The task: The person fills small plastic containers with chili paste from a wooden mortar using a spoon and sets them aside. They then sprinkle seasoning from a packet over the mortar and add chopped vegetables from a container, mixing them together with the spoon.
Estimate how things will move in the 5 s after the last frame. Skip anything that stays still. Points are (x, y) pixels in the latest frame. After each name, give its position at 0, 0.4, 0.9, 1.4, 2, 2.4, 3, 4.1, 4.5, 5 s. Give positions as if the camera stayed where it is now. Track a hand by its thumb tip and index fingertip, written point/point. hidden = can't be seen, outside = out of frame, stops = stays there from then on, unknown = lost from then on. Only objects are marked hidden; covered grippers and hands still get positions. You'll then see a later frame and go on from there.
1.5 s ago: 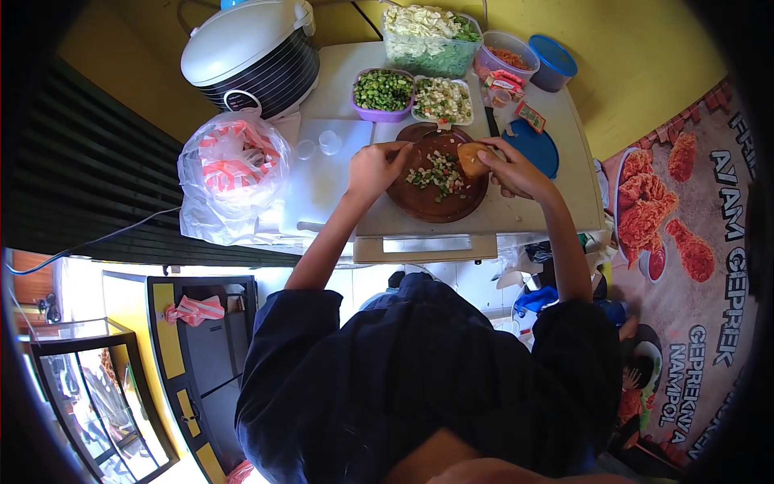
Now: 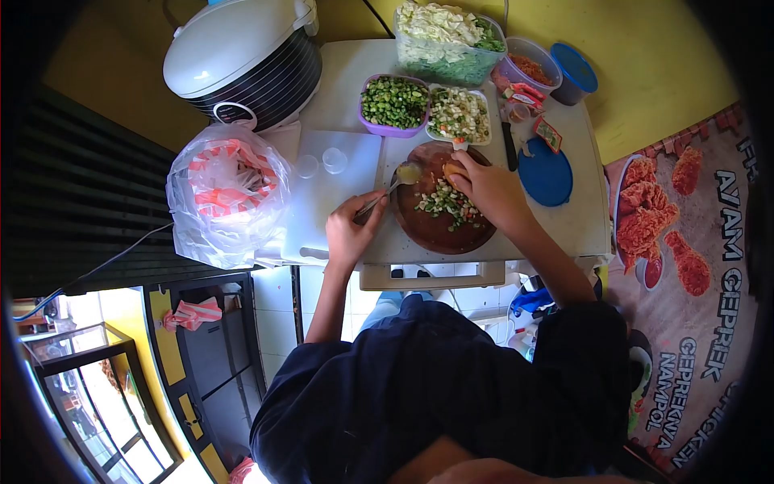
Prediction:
wooden pestle: (457, 173) (456, 173) (452, 169) (451, 181) (448, 186) (454, 184) (456, 184) (452, 182) (452, 185) (454, 175)
right hand: (453, 177)/(459, 160) (454, 177)/(458, 158) (449, 175)/(454, 155) (448, 188)/(450, 165) (441, 189)/(447, 168) (451, 185)/(455, 166) (451, 190)/(454, 167) (446, 185)/(450, 162) (447, 190)/(452, 168) (449, 175)/(451, 154)

